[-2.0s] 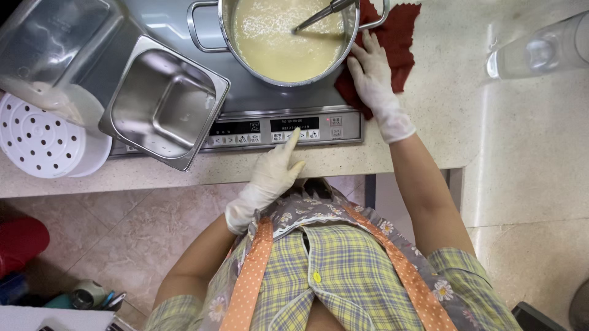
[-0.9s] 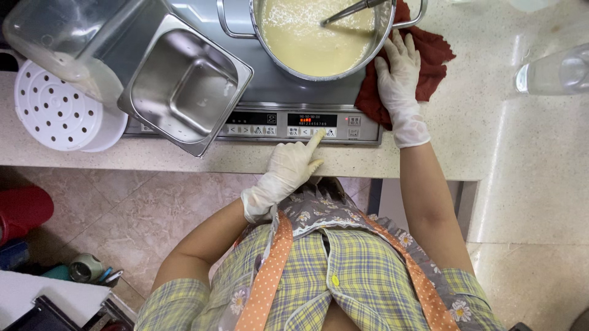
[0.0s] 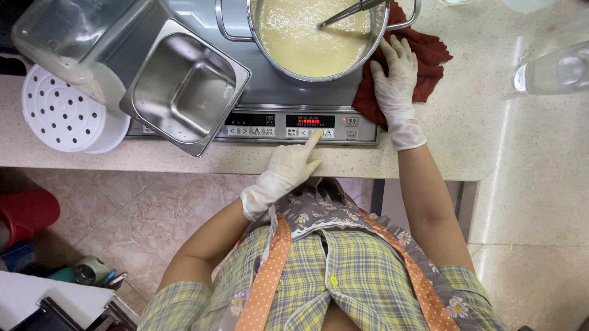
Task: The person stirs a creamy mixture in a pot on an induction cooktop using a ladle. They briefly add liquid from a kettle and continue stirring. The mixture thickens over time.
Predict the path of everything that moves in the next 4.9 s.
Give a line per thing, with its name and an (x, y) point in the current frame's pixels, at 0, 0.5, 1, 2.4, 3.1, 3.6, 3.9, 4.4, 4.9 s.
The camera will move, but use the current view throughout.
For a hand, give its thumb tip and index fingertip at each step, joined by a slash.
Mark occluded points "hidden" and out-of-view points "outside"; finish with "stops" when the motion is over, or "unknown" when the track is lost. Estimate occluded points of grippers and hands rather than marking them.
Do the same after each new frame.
glass kettle with black lid: hidden hidden hidden outside outside outside outside (438, 83) (413, 76)
left hand: (319, 163)/(316, 129) (331, 151)/(327, 111) (443, 151)/(456, 103) outside outside outside outside (391, 128)/(383, 111) (379, 117)/(372, 98)
right hand: (373, 62)/(382, 35) (379, 82)/(393, 71) (394, 162)/(415, 135) (544, 216)/(540, 201) outside outside outside outside outside

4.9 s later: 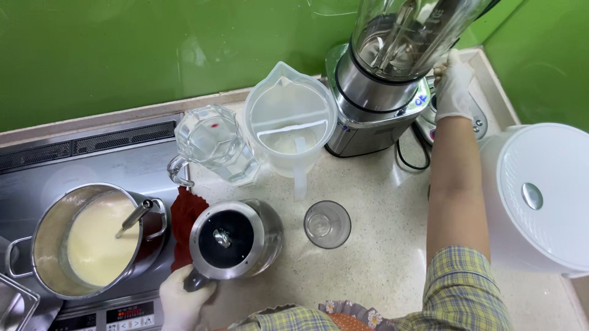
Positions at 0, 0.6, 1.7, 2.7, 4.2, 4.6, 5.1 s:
glass kettle with black lid: (235, 239) (238, 252) (240, 235) outside outside outside outside
metal ladle: (134, 217) (134, 217) (134, 217) (167, 216) (146, 252) (160, 276) (147, 247)
left hand: (213, 283)/(205, 268) (214, 291)/(207, 275) (222, 276)/(215, 271) outside outside outside outside
right hand: (456, 37)/(445, 53) (454, 46)/(442, 51) (367, 233)/(352, 234) (167, 212)/(172, 194) (178, 277)/(144, 276) (198, 299)/(163, 298) (174, 270)/(146, 269)

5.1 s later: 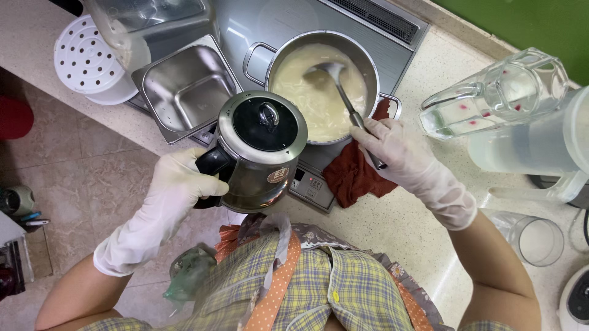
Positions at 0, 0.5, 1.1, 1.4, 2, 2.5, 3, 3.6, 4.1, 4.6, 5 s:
glass kettle with black lid: (258, 150) (249, 143) (248, 140) (251, 144) (297, 167) (389, 213) (418, 222) (442, 241) outside outside outside
metal ladle: (350, 108) (337, 127) (370, 128) (346, 129) (377, 127) (347, 93) (338, 124) (386, 123) (370, 120) stops
left hand: (223, 186)/(225, 165) (227, 164)/(223, 146) (234, 157)/(222, 147) (233, 163)/(229, 145) (249, 210)/(255, 187) (335, 233)/(340, 218) (367, 237)/(372, 226) (379, 251)/(384, 239) (486, 255)/(497, 234) outside outside
right hand: (366, 148)/(354, 128) (357, 163)/(344, 143) (383, 162)/(381, 142) (359, 144)/(356, 126) (400, 155)/(388, 134) (371, 123)/(353, 107) (377, 156)/(354, 142) (447, 164)/(415, 135) (464, 238)/(475, 218) (522, 300)/(521, 283) (529, 329)/(528, 312)

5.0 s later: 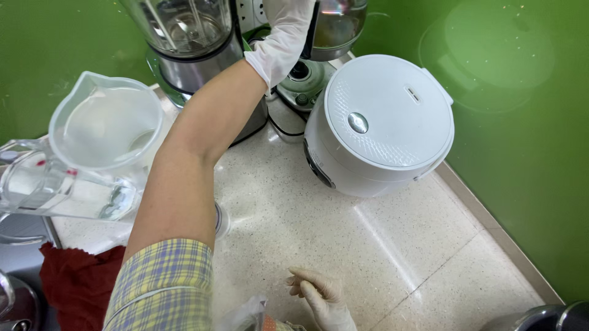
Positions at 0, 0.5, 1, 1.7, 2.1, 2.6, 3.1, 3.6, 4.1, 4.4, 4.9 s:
glass kettle with black lid: (333, 26) (324, 39) (331, 40) hidden hidden hidden hidden hidden hidden hidden hidden
metal ladle: (12, 309) (12, 309) (12, 309) (12, 309) (33, 283) (66, 276) outside (21, 317) outside (12, 310) outside
left hand: outside/(307, 11) (312, 20)/(305, 26) (321, 42)/(308, 35) outside outside outside outside outside outside outside outside
right hand: (302, 284)/(293, 270) (326, 268)/(318, 256) (312, 259)/(305, 246) (135, 325)/(127, 270) (3, 330)/outside (32, 315)/(23, 305) outside outside (14, 330)/outside outside/(26, 317) outside

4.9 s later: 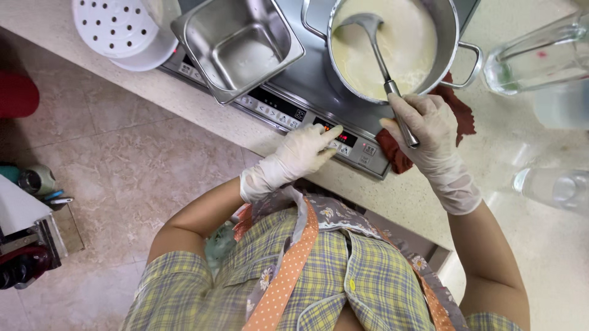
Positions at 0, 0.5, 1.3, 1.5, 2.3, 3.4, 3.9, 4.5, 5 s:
metal ladle: (385, 75) (419, 103) (419, 103) (374, 110) (382, 92) (411, 81) (396, 89) (418, 110) (436, 107)
left hand: (336, 152)/(340, 126) (334, 67)/(371, 4) (347, 11)/outside (342, 4)/outside outside stops
right hand: (382, 125)/(391, 97) (482, 135)/(503, 86) (346, 137)/(340, 88) (350, 123)/(362, 98) (383, 126)/(385, 100) (402, 125)/(406, 97) (415, 111)/(416, 99) (440, 114)/(432, 109) (449, 127)/(452, 111)

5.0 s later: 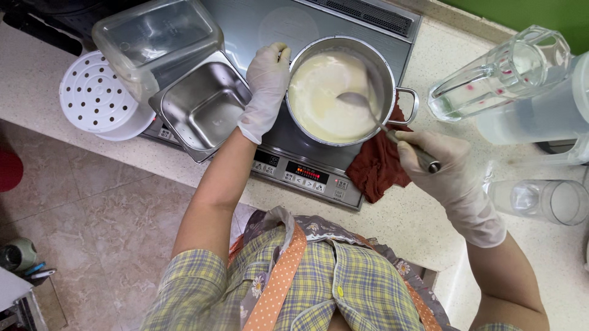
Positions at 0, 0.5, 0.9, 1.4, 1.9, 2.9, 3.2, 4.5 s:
metal ladle: (385, 131) (374, 120) (333, 130) (364, 150) (376, 119) (367, 134) (368, 112) (364, 108)
left hand: (288, 50)/(283, 46) (288, 53)/(283, 48) (280, 47)/(268, 28) (119, 106)/(88, 95) (278, 73)/(269, 46) (281, 58)/(273, 54) (281, 59)/(272, 54) (306, 130)/(320, 115)
right hand: (399, 145)/(399, 133) (380, 158)/(379, 136) (349, 166)/(342, 143) (376, 184)/(373, 161) (381, 160)/(379, 138) (386, 150)/(383, 137) (368, 150)/(372, 123) (367, 149)/(365, 123)

